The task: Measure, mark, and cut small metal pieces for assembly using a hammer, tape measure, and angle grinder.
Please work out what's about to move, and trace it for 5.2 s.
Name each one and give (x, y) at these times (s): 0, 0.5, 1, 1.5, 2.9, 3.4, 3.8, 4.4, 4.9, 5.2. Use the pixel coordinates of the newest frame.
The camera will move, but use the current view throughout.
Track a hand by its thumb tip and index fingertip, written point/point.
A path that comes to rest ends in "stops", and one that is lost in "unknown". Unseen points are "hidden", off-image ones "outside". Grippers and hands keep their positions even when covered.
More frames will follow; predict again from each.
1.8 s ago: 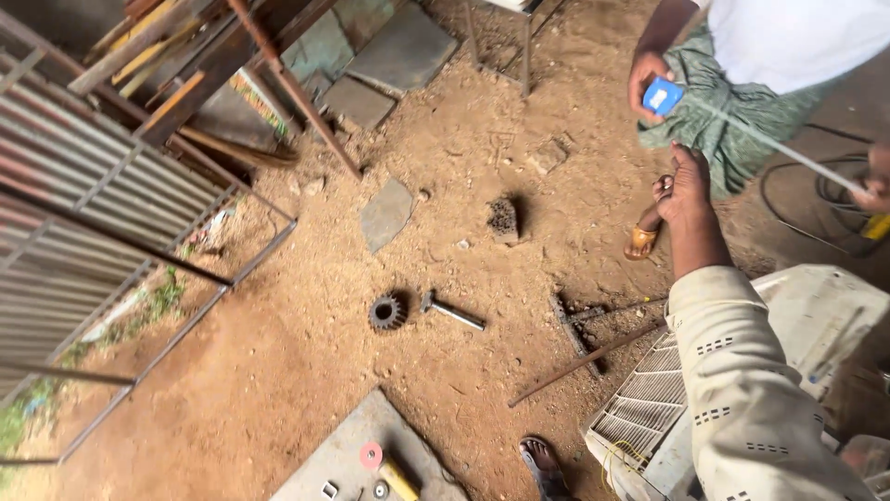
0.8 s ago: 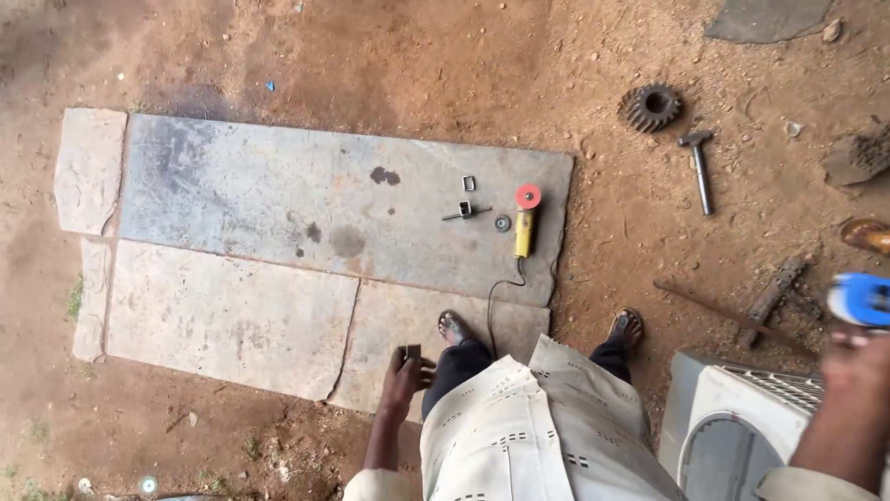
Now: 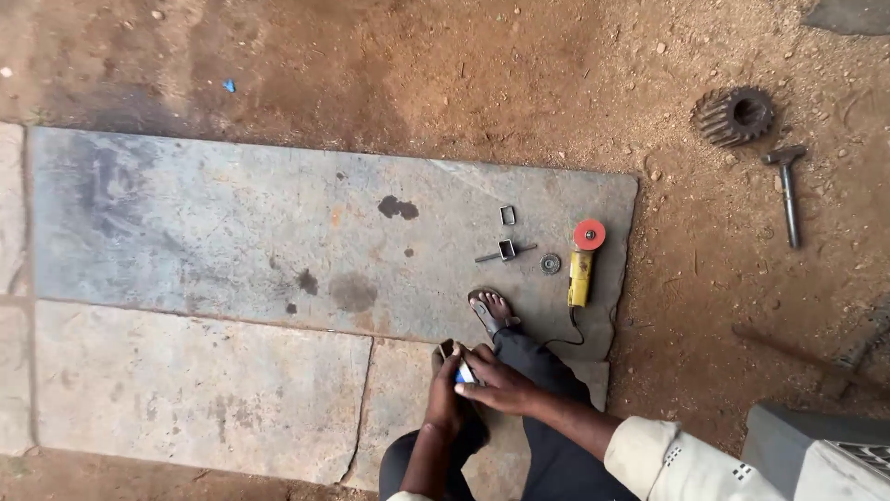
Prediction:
blue tape measure: (466, 373) (478, 260) (556, 305) (554, 328) (527, 307) (529, 309) (530, 312) (533, 317) (540, 316) (525, 312)
flat metal strip: (446, 349) (396, 232) (473, 258) (473, 251) (469, 244) (476, 241) (480, 240) (479, 244) (475, 244) (507, 272)
square tube piece with flat bar: (506, 250) (506, 250) (501, 268) (495, 256) (499, 248) (504, 246) (506, 245) (504, 243) (499, 233) (499, 233)
left hand: (456, 352)/(456, 343) (410, 238)/(403, 230) (483, 273)/(480, 266) (472, 254)/(472, 252) (478, 252)/(472, 246) (479, 247)/(476, 239) (480, 246)/(480, 239) (485, 253)/(479, 247) (478, 255)/(479, 254) (502, 274)/(499, 271)
right hand: (462, 379)/(458, 344) (488, 276)/(467, 255) (551, 312)/(549, 283) (552, 337)/(543, 310) (523, 319)/(522, 296) (526, 320)/(520, 294) (527, 318)/(521, 294) (529, 322)/(523, 298) (534, 319)/(535, 297) (521, 314)/(527, 294)

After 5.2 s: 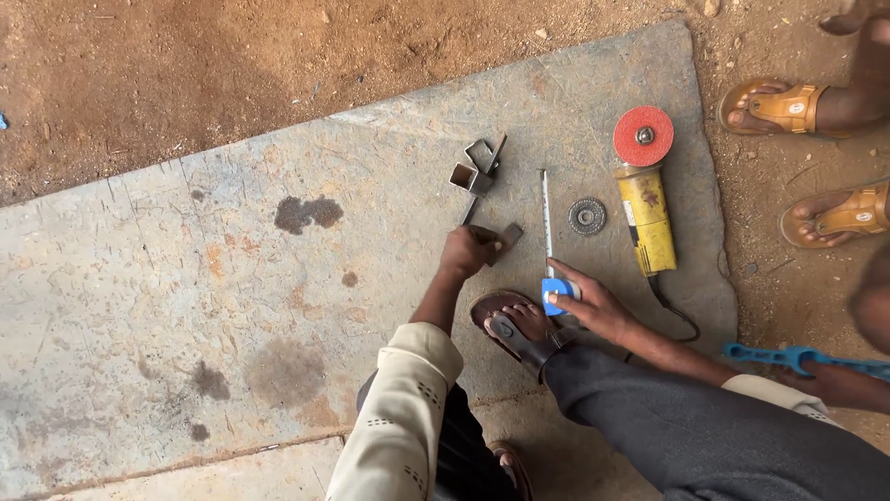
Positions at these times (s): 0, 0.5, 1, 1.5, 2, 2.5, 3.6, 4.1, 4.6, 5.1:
blue tape measure: (559, 295) (464, 274) (463, 273) (446, 270) (446, 273) (445, 271) (446, 272) (444, 274) (446, 273) (453, 260)
small white chalk: hidden hidden hidden (556, 240) (528, 237) (509, 240) (519, 242) (515, 221) (533, 226) (551, 231)
left hand: (498, 243)/(492, 241) (483, 263)/(480, 263) (476, 266)/(469, 266) (459, 267)/(447, 267) (457, 269)/(448, 267) (456, 268)/(446, 267) (455, 267)/(446, 267) (456, 263)/(449, 270) (456, 265)/(449, 266) (460, 255)/(455, 254)
right hand: (552, 301)/(549, 263) (522, 292)/(515, 268) (507, 245)/(507, 237) (552, 245)/(550, 239) (525, 244)/(528, 236) (514, 247)/(508, 240) (517, 250)/(520, 247) (517, 249)/(513, 228) (528, 244)/(535, 221) (544, 234)/(543, 223)

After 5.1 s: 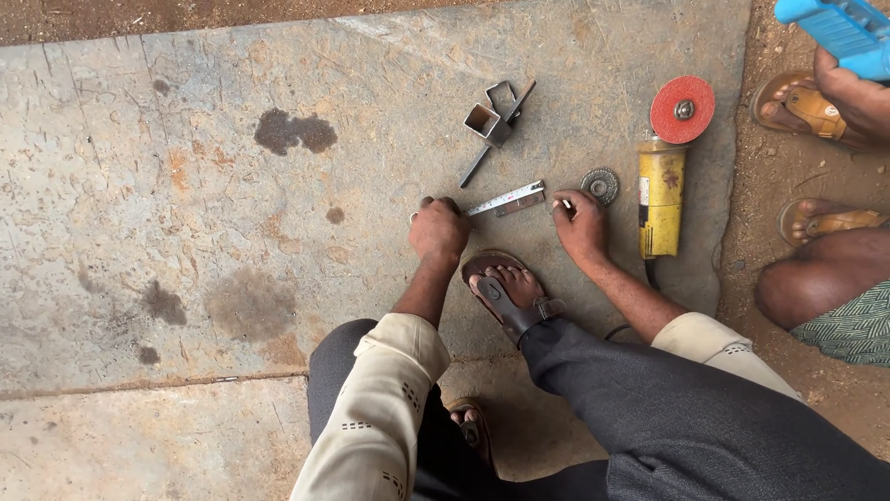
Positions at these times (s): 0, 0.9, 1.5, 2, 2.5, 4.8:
blue tape measure: (451, 220) (450, 215) (439, 214) (416, 232) (448, 216) (448, 216)
small white chalk: (567, 205) (526, 197) (540, 237) (566, 226) stops
left hand: (461, 217)/(454, 213) (464, 213)/(450, 212) (465, 210)/(434, 178) (471, 217)/(460, 198) (511, 225)/(507, 220) unknown
right hand: (557, 205)/(558, 193) (521, 200)/(525, 194) (543, 233)/(547, 227) (544, 215)/(535, 191) (546, 218)/(546, 186) outside

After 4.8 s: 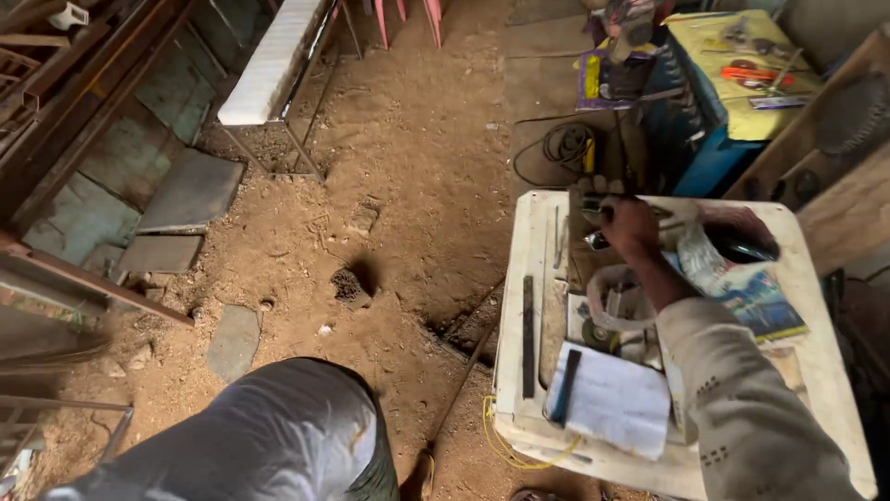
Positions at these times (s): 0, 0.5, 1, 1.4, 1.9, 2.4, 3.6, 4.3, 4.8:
green-handled pliers: (595, 209) (541, 330) outside outside outside outside outside outside outside

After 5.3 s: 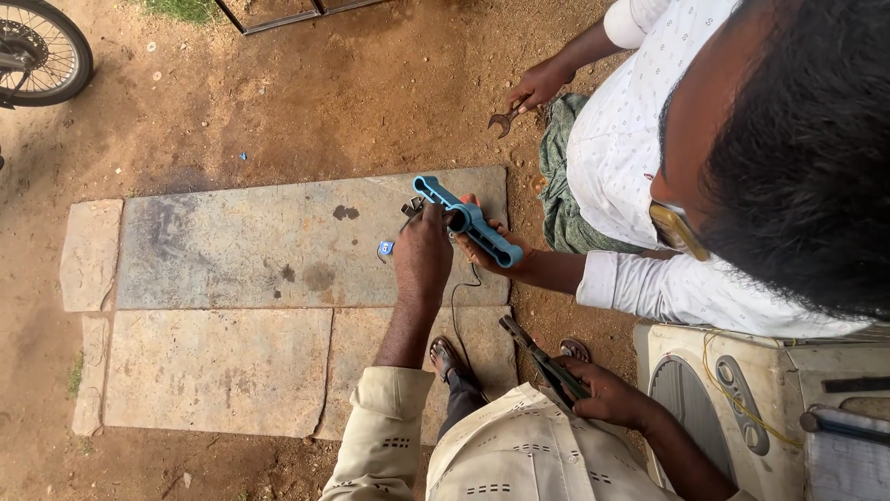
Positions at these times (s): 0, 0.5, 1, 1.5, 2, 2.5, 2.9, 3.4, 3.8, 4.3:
flat metal strip: (451, 218) (458, 222) (471, 224) (463, 232) (445, 234) (444, 286) (449, 286) (463, 279) (466, 258) (492, 226)
green-handled pliers: (542, 360) (546, 358) (549, 352) (551, 349) (554, 351) (545, 339) (541, 340) (547, 340) (551, 340) (555, 343)
left hand: (443, 219)/(439, 215) (455, 220)/(454, 218) (475, 229)/(469, 231) (465, 229)/(459, 230) (427, 241)/(428, 237) (418, 296)/(428, 295) (424, 293)/(435, 293) (443, 286)/(449, 284) (457, 263)/(453, 257) (490, 231)/(483, 227)
right hand: (578, 410)/(553, 384) (578, 412)/(552, 371) (581, 404)/(554, 362) (583, 402)/(552, 368) (586, 402)/(557, 366) (576, 385)/(553, 362) (575, 385)/(553, 365) (578, 384)/(561, 369) (582, 385)/(562, 365) (585, 389)/(566, 368)

